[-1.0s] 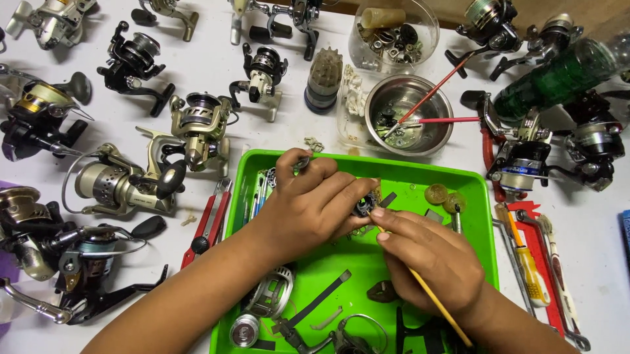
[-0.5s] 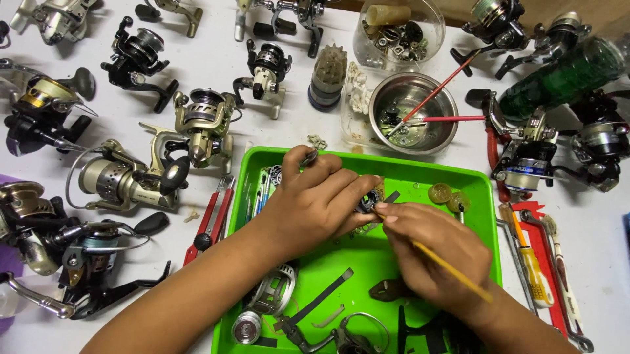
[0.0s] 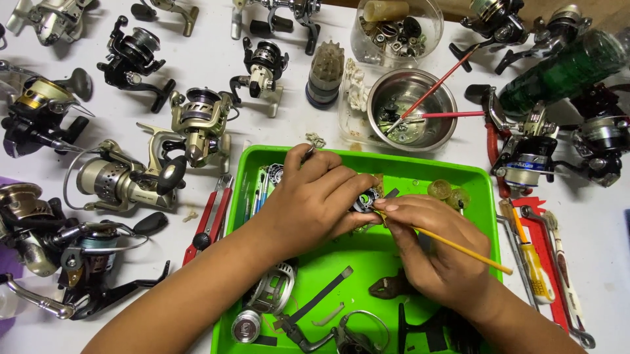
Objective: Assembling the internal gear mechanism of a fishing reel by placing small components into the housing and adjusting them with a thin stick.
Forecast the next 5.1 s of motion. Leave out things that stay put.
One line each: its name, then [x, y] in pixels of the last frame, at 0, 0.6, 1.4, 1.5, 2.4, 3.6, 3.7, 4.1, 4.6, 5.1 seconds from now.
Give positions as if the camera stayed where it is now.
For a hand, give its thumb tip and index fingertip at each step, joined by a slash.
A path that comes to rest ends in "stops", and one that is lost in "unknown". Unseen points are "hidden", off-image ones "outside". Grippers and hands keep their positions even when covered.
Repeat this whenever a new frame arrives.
thin yellow stick: [443, 240] [414, 258] [421, 219] [432, 214] [441, 233] [447, 229] [447, 227] [450, 217] [440, 212] [444, 215]
left hand: [382, 218]/[369, 182] [375, 213]/[367, 180] [376, 215]/[369, 183] [378, 218]/[369, 185] [378, 221]/[370, 186] [381, 225]/[372, 185] [380, 223]/[371, 184] [381, 221]/[371, 184] [375, 210]/[370, 182] [372, 208]/[371, 178]
right hand: [388, 223]/[387, 211] [389, 234]/[374, 222] [387, 216]/[381, 204] [390, 213]/[386, 205] [390, 218]/[390, 209] [397, 220]/[394, 212] [396, 220]/[393, 211] [397, 216]/[394, 211] stops

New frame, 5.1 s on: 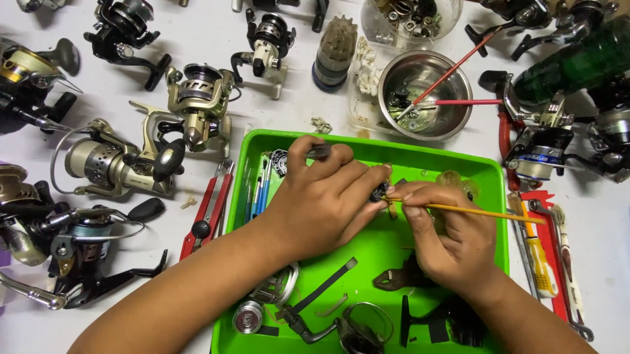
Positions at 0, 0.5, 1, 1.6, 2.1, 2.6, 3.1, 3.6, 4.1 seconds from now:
thin yellow stick: [463, 209] [462, 218] [463, 224] [461, 227] [460, 234] [460, 234] [458, 236] [457, 234] [460, 239]
left hand: [385, 200]/[385, 169] [382, 193]/[380, 166] [382, 194]/[380, 169] [378, 184]/[379, 174] [378, 187]/[381, 172] [380, 182]/[379, 175] [377, 183]/[383, 167] [379, 188]/[385, 162] [382, 190]/[385, 164]
right hand: [414, 207]/[408, 203] [412, 211]/[409, 208] [410, 213]/[409, 210] [409, 213]/[405, 212] [405, 216]/[403, 213] [408, 217]/[404, 214] [407, 216]/[404, 215] [410, 214]/[409, 212] [413, 218]/[413, 216]

